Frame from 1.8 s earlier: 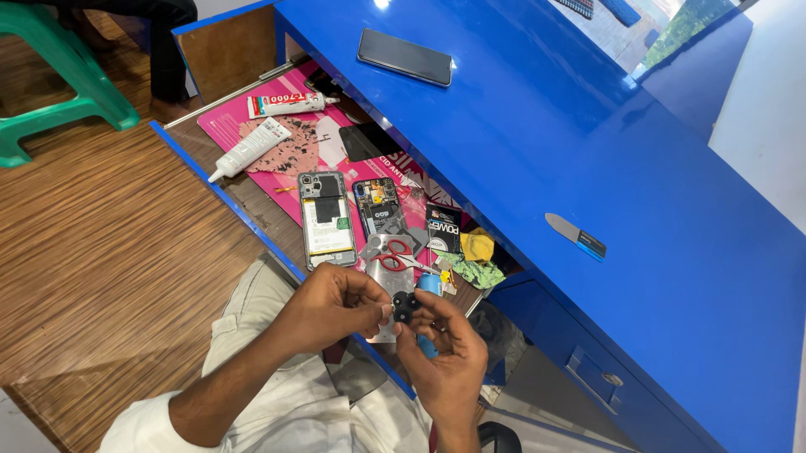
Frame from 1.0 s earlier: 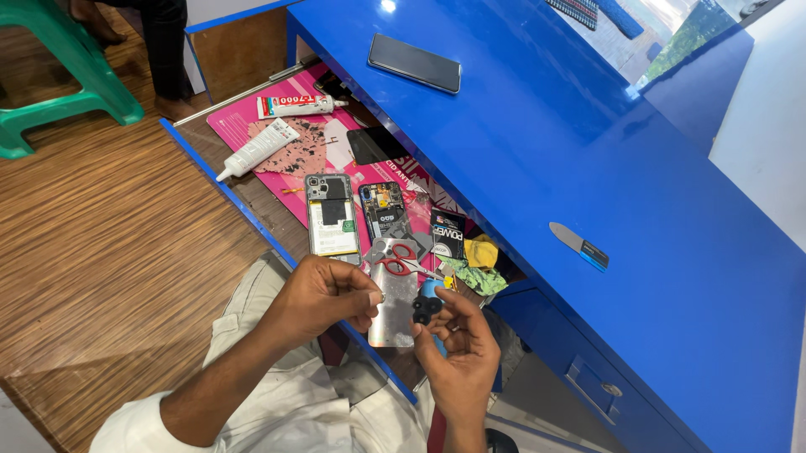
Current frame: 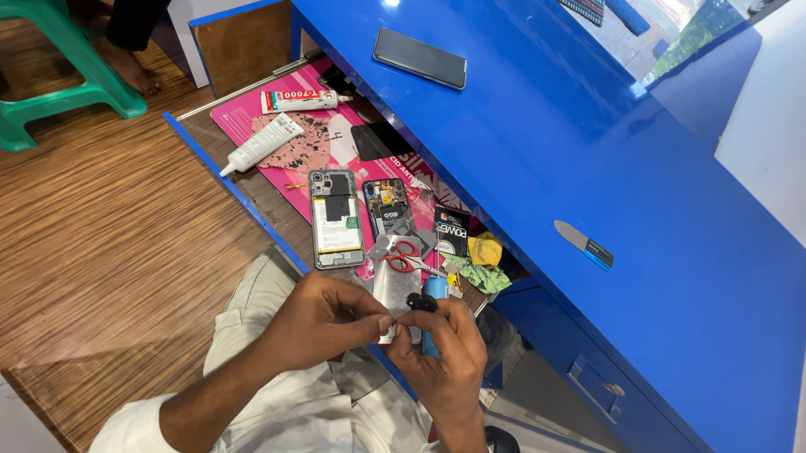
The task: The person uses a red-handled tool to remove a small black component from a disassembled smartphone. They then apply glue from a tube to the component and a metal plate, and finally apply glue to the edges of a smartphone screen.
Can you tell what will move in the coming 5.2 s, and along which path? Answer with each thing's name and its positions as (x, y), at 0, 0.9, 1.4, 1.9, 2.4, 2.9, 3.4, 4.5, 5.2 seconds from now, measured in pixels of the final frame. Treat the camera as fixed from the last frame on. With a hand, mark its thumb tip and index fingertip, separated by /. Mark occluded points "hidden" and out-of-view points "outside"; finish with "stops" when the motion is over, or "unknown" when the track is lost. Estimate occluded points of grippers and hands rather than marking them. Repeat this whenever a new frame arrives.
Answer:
black camera lens cover: (421, 303) (419, 316) (418, 308) (420, 310) (421, 316) (435, 309) (420, 307) (438, 318) (363, 233)
left hand: (385, 325)/(387, 326) (385, 335)/(394, 335) (383, 327)/(391, 329) (381, 329)/(392, 318) (378, 332)/(389, 319) (371, 328)/(383, 317) (366, 308)/(372, 296) (338, 298)/(344, 287) (312, 281)/(315, 268)
right hand: (398, 323)/(410, 314) (389, 337)/(408, 333) (388, 328)/(409, 325) (394, 326)/(408, 326) (392, 336)/(410, 337) (415, 332)/(423, 334) (397, 331)/(413, 329) (436, 314)/(432, 333) (350, 236)/(356, 220)

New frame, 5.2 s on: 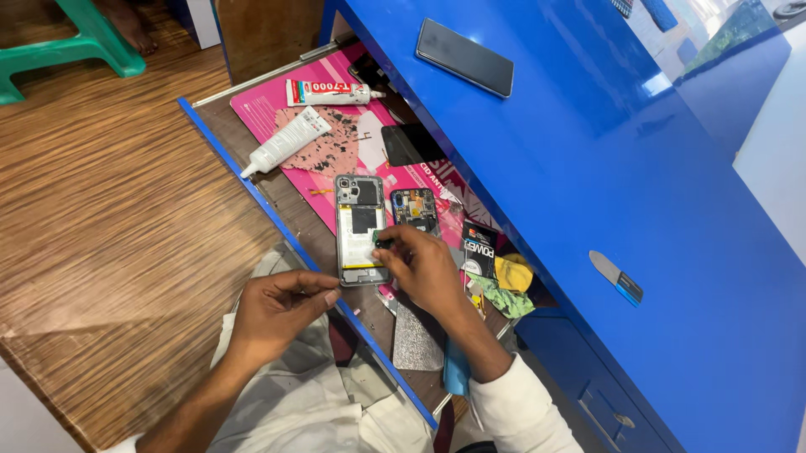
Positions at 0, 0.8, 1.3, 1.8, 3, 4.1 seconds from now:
black camera lens cover: (383, 244) (363, 239) stops
gray metallic phone back panel: (418, 327) (413, 297) (423, 313) (434, 331) (425, 315) (454, 341)
left hand: (330, 299)/(333, 285) (336, 307)/(341, 291) (348, 323)/(353, 309) (370, 323)/(380, 307) (391, 300)/(397, 284) (378, 307)/(388, 297)
right hand: (375, 255)/(381, 236) (377, 338)/(438, 298) (391, 339)/(436, 294) (407, 377)/(428, 311) (457, 333)/(460, 326) (418, 370)/(463, 322)

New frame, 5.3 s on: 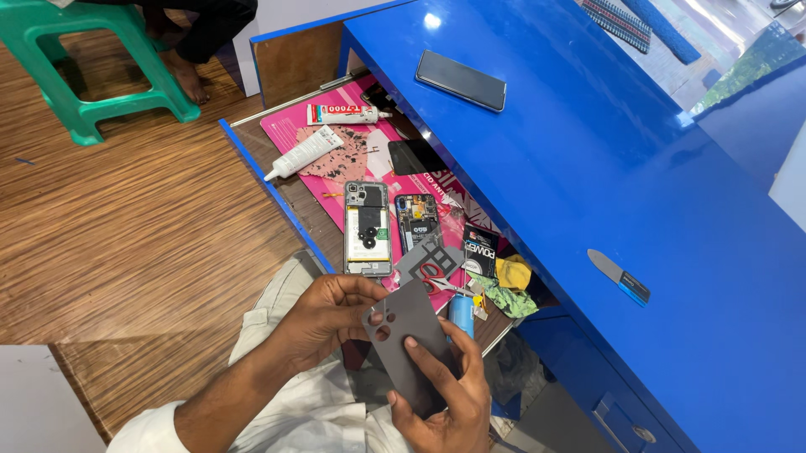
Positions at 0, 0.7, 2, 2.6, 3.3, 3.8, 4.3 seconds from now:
left hand: (375, 310)/(387, 300) (377, 303)/(385, 299) (373, 302)/(383, 298) (371, 302)/(381, 299) (366, 293)/(381, 294) (361, 284)/(383, 288) (359, 284)/(380, 288)

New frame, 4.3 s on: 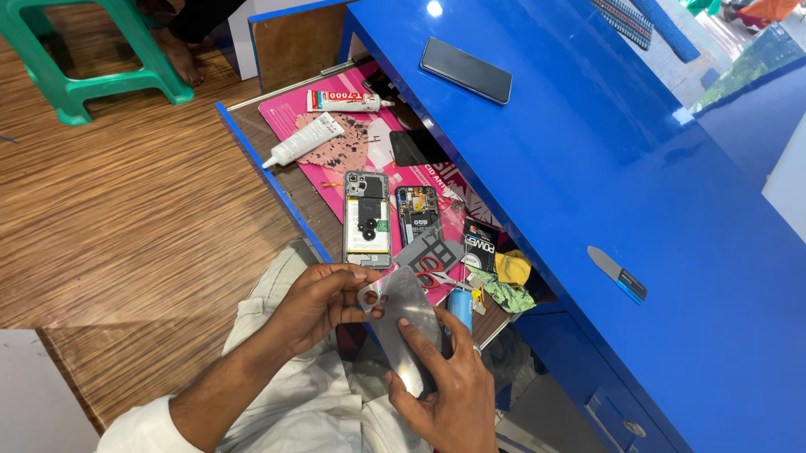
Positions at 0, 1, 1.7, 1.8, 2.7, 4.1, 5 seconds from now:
black camera lens cover: (368, 229) (368, 229) (368, 229) (368, 229) (365, 229) (344, 264) (411, 298)
gray metallic phone back panel: (405, 327) (408, 322) (407, 312) (407, 312) (434, 292) (401, 255) (405, 262)
left hand: (358, 276)/(379, 280) (381, 287)/(388, 264) (371, 255)/(390, 260) (369, 254)/(390, 260) (373, 248)/(369, 221) (333, 274)/(341, 260) (392, 304)/(397, 273)
right hand: (392, 380)/(403, 325) (395, 366)/(405, 316) (393, 359)/(408, 307) (393, 359)/(408, 307) (417, 330)/(436, 289) (382, 290)/(400, 251) (412, 307)/(421, 288)

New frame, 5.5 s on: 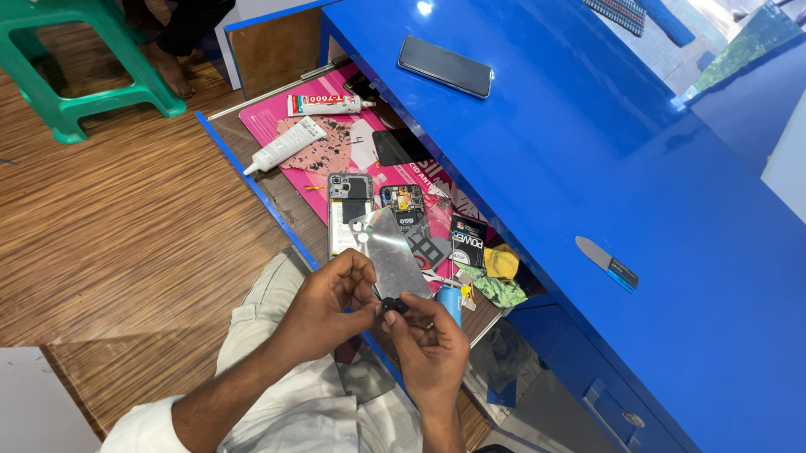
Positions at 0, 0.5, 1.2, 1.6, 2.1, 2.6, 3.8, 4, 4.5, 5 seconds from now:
black camera lens cover: (394, 306) (385, 311) (399, 307) (387, 313) (363, 348) (335, 334) (237, 300) (238, 294) (243, 243) hidden
red and white T-7000 glue tube: (325, 104) (325, 104) (325, 104) (325, 104) (325, 104) (325, 104) (351, 117) (341, 103) (396, 116) (454, 327)
left hand: (379, 310)/(372, 288) (368, 317)/(350, 304) (278, 321)/(289, 325) (323, 319)/(331, 300) (359, 350)/(354, 358) (335, 335)/(320, 342) (240, 284)/(257, 283) (243, 272)/(260, 279) (277, 244)/(280, 233) (384, 338)/(382, 311)
right hand: (392, 318)/(402, 298) (384, 323)/(397, 303) (399, 326)/(412, 293) (385, 336)/(399, 298) (363, 373)/(369, 331) (394, 372)/(402, 344) (372, 131)/(373, 116) (362, 122)/(366, 105) (362, 131)/(376, 142) (428, 323)/(422, 310)

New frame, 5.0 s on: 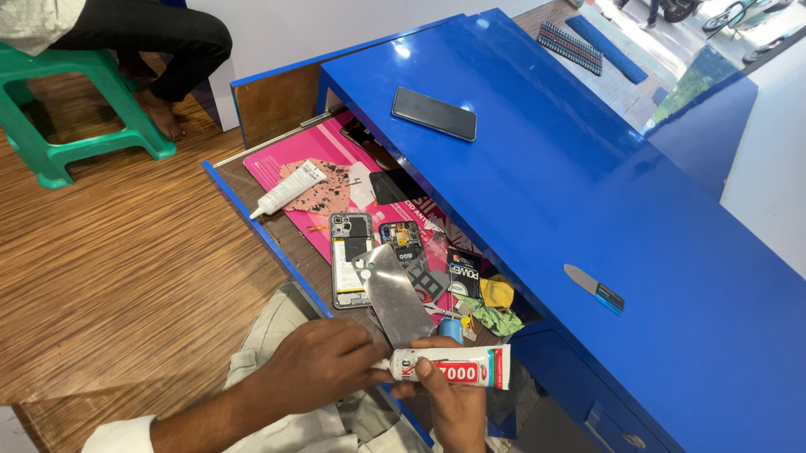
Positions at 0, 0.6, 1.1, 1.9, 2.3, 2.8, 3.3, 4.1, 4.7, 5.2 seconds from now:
black camera lens cover: hidden hidden hidden hidden hidden hidden (295, 217) (365, 337) (363, 344) (366, 350)
red and white T-7000 glue tube: (451, 367) (408, 201) (396, 195) stops
white glue tube: (291, 187) (305, 190) (303, 186) (450, 371) (514, 385) (537, 389) (527, 383) (438, 392) (421, 405) (433, 401)
small white glue cap: (256, 213) hidden hidden (381, 375) hidden hidden hidden (305, 195) stops
left hand: (382, 381)/(379, 353) (293, 219)/(275, 203) (286, 210)/(271, 208) (383, 401)/(374, 374) (362, 392)/(332, 402) (332, 195)/(325, 192) (281, 190)/(313, 185) (356, 341)/(372, 289) (349, 358)/(369, 294) (352, 361)/(369, 294)
right hand: (424, 361)/(417, 347) (401, 224)/(427, 207) (386, 217)/(410, 201) (430, 363)/(417, 358) (519, 378)/(491, 366) (555, 376)/(517, 362) (556, 378)/(510, 358) (417, 379)/(416, 351) (401, 391)/(406, 359) (411, 383)/(411, 357)

